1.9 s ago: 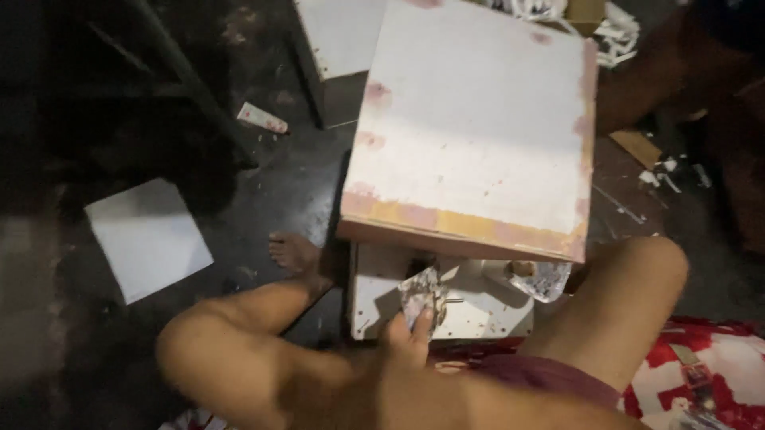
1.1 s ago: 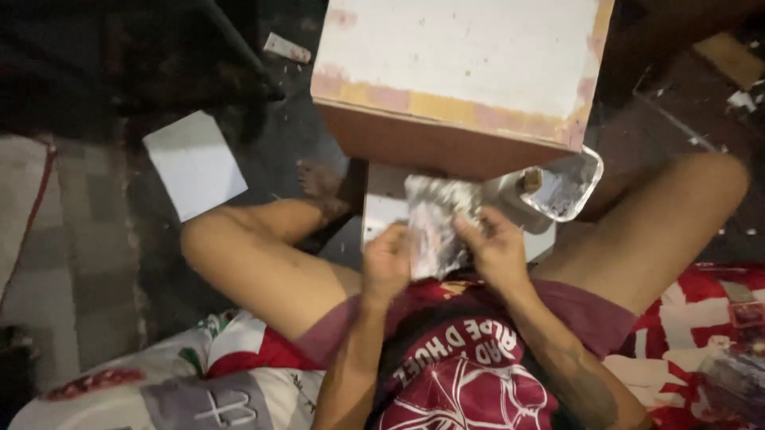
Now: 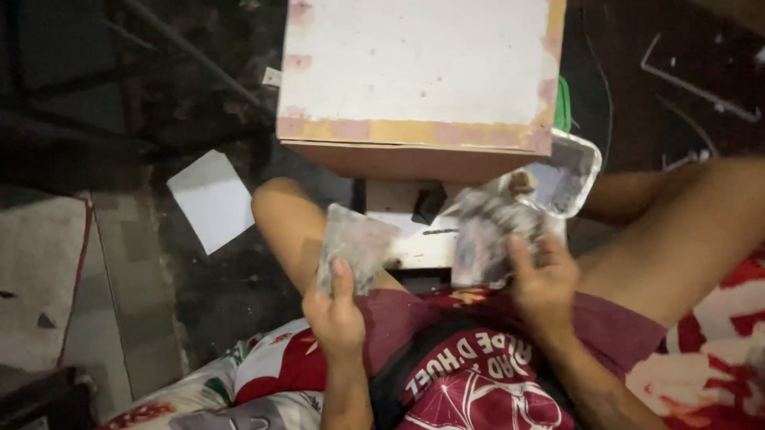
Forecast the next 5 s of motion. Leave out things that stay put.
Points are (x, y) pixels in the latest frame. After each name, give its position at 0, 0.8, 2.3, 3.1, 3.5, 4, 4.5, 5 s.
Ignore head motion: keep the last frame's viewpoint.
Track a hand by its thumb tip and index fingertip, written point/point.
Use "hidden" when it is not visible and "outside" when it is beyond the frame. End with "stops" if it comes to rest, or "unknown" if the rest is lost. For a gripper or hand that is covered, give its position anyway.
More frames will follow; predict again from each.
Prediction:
large paint-stained metal plate: (495, 239) (461, 348) (463, 336) (472, 324) (464, 316) (404, 335) (475, 327) (652, 147)
small grey metal scraper: (356, 247) (389, 297) (399, 301) (306, 251) (351, 252) (267, 250) (485, 270) (646, 126)
flat wooden stirring stick: (521, 183) (521, 183) (521, 183) (521, 183) (521, 183) (521, 183) (521, 183) (547, 192)
left hand: (340, 272)/(349, 261) (389, 308)/(394, 291) (393, 299)/(400, 292) (275, 264)/(277, 253) (323, 259)/(329, 249) (306, 259)/(264, 249) (483, 334)/(482, 267) (555, 215)/(559, 188)
right hand: (510, 245)/(512, 234) (444, 269)/(427, 252) (436, 265)/(423, 268) (450, 255)/(454, 269) (457, 247)/(440, 237) (400, 284)/(394, 299) (503, 281)/(488, 278) (703, 130)/(662, 123)

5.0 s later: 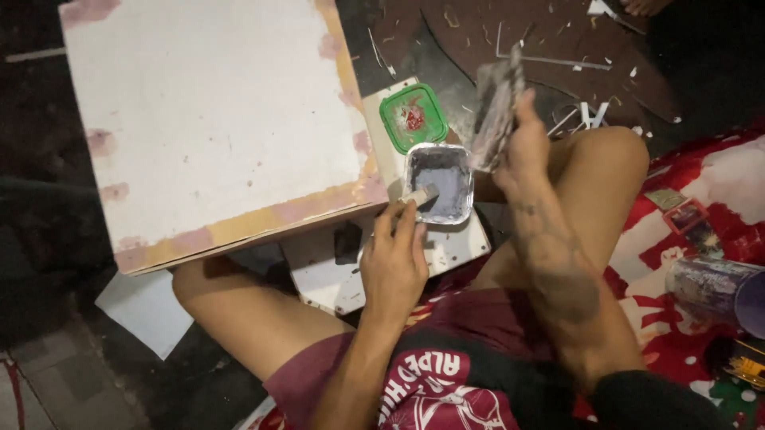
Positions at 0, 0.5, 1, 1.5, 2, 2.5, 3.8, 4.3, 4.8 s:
large paint-stained metal plate: (502, 113) (470, 131) (483, 129) (466, 144) (469, 142) (466, 144) (461, 142) stops
small grey metal scraper: (488, 96) (457, 120) (470, 115) (457, 118) (459, 117) (458, 117) (454, 117) stops
flat wooden stirring stick: (418, 197) (428, 200) (434, 205) (420, 212) (434, 202) (418, 189) (419, 192) (415, 198) (406, 200)
left hand: (420, 227)/(412, 200) (427, 226)/(429, 193) (452, 229)/(445, 209) (448, 207)/(413, 207) (447, 224)/(450, 207) (441, 210)/(444, 192) (432, 192)/(422, 180) (426, 225)/(429, 210) (416, 214)/(404, 196)
right hand: (532, 86)/(505, 85) (493, 100)/(473, 117) (498, 106)/(468, 112) (490, 118)/(465, 125) (492, 114)/(463, 121) (491, 117)/(461, 122) (485, 117)/(459, 136) (480, 121)/(454, 137) (479, 119)/(451, 135)

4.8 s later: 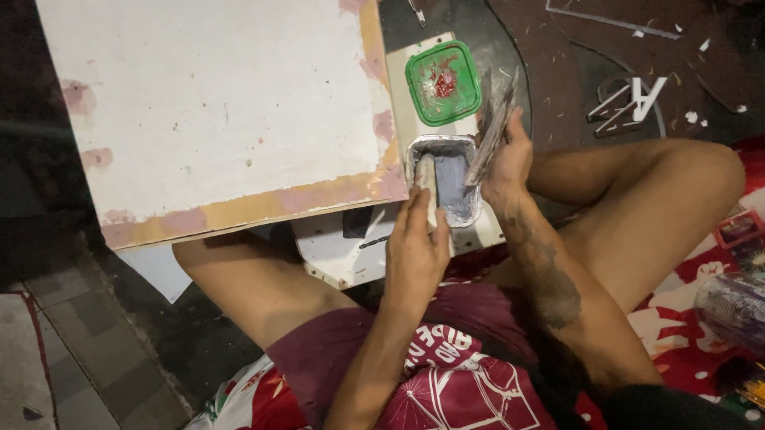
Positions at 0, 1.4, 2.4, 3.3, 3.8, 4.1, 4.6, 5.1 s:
large paint-stained metal plate: (495, 131) (495, 138) (498, 125) (486, 137) (502, 138) (500, 141) (492, 138) (519, 123)
small grey metal scraper: (490, 98) hidden hidden (516, 80) (537, 79) (543, 84) (528, 85) (565, 73)
flat wooden stirring stick: (427, 185) (441, 186) (424, 219) (427, 235) (448, 202) (449, 201) (448, 212) (436, 219)
left hand: (439, 213)/(427, 189) (454, 237)/(463, 209) (420, 243)/(407, 220) (417, 302)/(402, 268) (431, 276)/(415, 237) (425, 272)/(419, 237) (418, 281)/(441, 250) (407, 290)/(414, 261)
right hand: (525, 102)/(488, 117) (515, 100)/(486, 121) (521, 99)/(500, 126) (543, 114)/(515, 133) (551, 118)/(533, 157) (548, 124)/(528, 150) (536, 123)/(519, 147) (584, 109)/(551, 139)

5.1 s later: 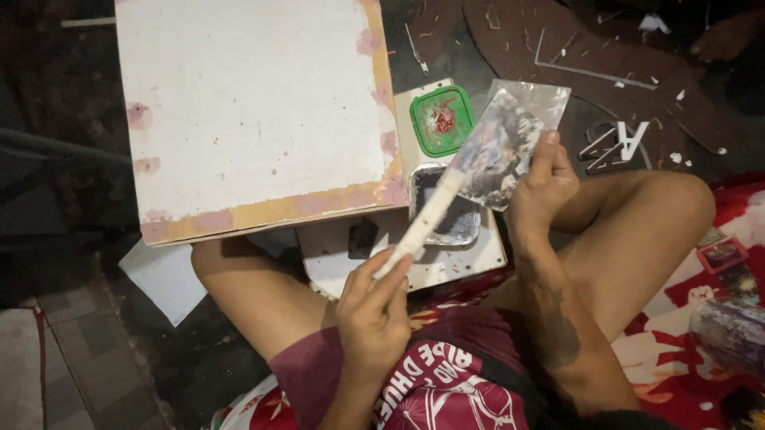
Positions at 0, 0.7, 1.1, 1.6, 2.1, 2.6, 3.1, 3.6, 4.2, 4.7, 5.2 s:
large paint-stained metal plate: (500, 149) (515, 146) (505, 251) (409, 330) (372, 275) (405, 252) (280, 185) (296, 186) (287, 179) (276, 131) (260, 152)
small grey metal scraper: (534, 110) (552, 99) (513, 181) (339, 287) (257, 350) (354, 335) (220, 272) (133, 270) (198, 237) (145, 216) (160, 225)
flat wooden stirring stick: (428, 219) (419, 240) (424, 244) stops
left hand: (402, 284)/(409, 256) (417, 277)/(391, 245) (388, 297)/(380, 248) (291, 319)/(316, 316) (242, 372)/(242, 367) (342, 348)/(324, 307) (207, 275)/(169, 246) (147, 293)/(94, 270) (213, 290)/(198, 248) (172, 266)/(142, 214) (245, 250)/(218, 192)
right hand: (551, 139)/(527, 163) (577, 138)/(549, 131) (561, 211)/(532, 207) (428, 280)/(420, 294) (392, 255)/(381, 244) (452, 260)/(419, 246) (309, 189)/(326, 230) (331, 131)/(295, 133) (297, 166)/(285, 154) (306, 128)/(321, 174) (279, 149)/(277, 175)

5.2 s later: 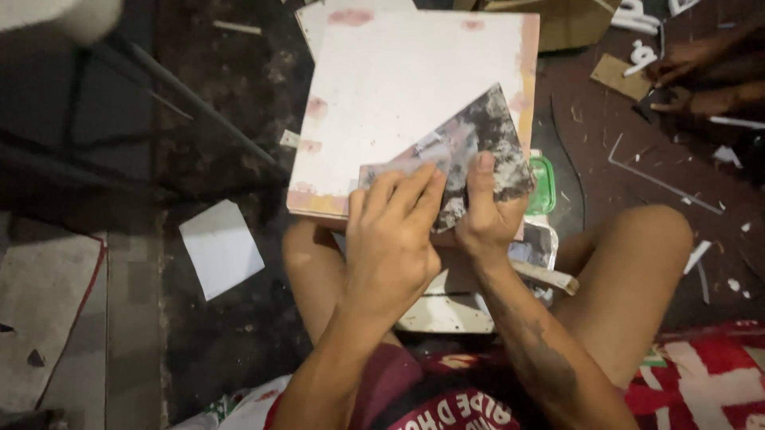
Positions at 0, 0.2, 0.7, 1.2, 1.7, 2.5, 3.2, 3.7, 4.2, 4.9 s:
large paint-stained metal plate: (464, 155) (460, 158) (462, 154) (461, 168) (471, 169) (501, 152) (473, 173) (480, 172) (495, 175) (477, 204)
small grey metal scraper: (380, 179) (383, 179) (392, 177) (412, 165) (418, 164) (425, 210) (403, 170) (453, 189) (444, 181) (348, 152)
left hand: (430, 223)/(440, 170) (405, 227)/(428, 174) (418, 222)/(447, 176) (404, 197)/(418, 165) (399, 200)/(434, 165) (409, 209)/(394, 165) (389, 163)/(369, 133) (418, 255)/(468, 221) (425, 228)/(468, 191) (313, 140)/(321, 117)
right hand: (482, 158)/(466, 177) (478, 159)/(462, 169) (477, 162)/(470, 154) (489, 160)/(481, 142) (498, 166)/(492, 143) (546, 160)/(497, 124) (476, 176)/(466, 165) (501, 167)/(484, 177) (515, 172)/(503, 151) (495, 182)/(475, 171)

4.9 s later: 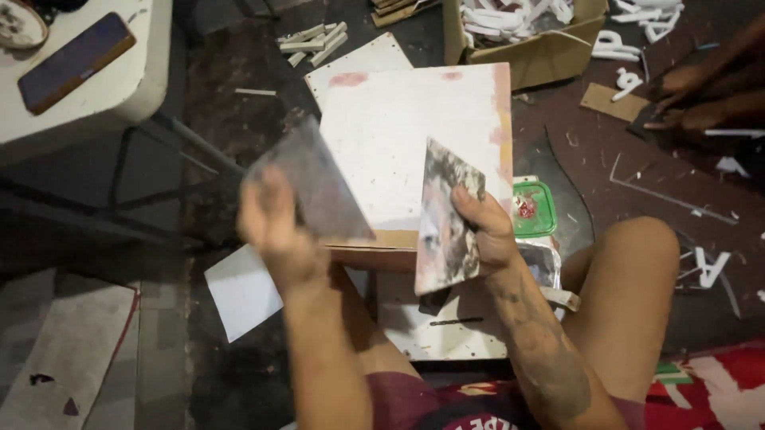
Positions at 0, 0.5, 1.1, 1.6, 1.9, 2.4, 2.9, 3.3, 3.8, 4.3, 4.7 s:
large paint-stained metal plate: (448, 217) (455, 215) (437, 182) (421, 218) (439, 202) (437, 193) (430, 193) (423, 193) (431, 192) (436, 190) (445, 194)
small grey metal scraper: (313, 185) (357, 226) (372, 232) (337, 209) (402, 221) (362, 217) (367, 215) (387, 221) (394, 215) (391, 196) (374, 199)
left hand: (278, 179)/(288, 158) (349, 199)/(342, 197) (363, 228)/(345, 202) (332, 224)/(295, 192) (393, 257)/(424, 231) (371, 265)/(391, 219) (379, 250)/(402, 202) (387, 253)/(410, 207) (386, 242)/(410, 200) (384, 219)/(394, 194) (361, 237)/(390, 197)
right hand: (461, 195)/(443, 188) (468, 189)/(448, 181) (458, 189)/(436, 187) (442, 205)/(444, 224) (458, 196)/(444, 190) (457, 195)/(445, 219) (441, 196)/(437, 193) (435, 195)/(430, 197) (440, 192)/(435, 193) (448, 185)/(441, 208) (467, 186)/(459, 213)

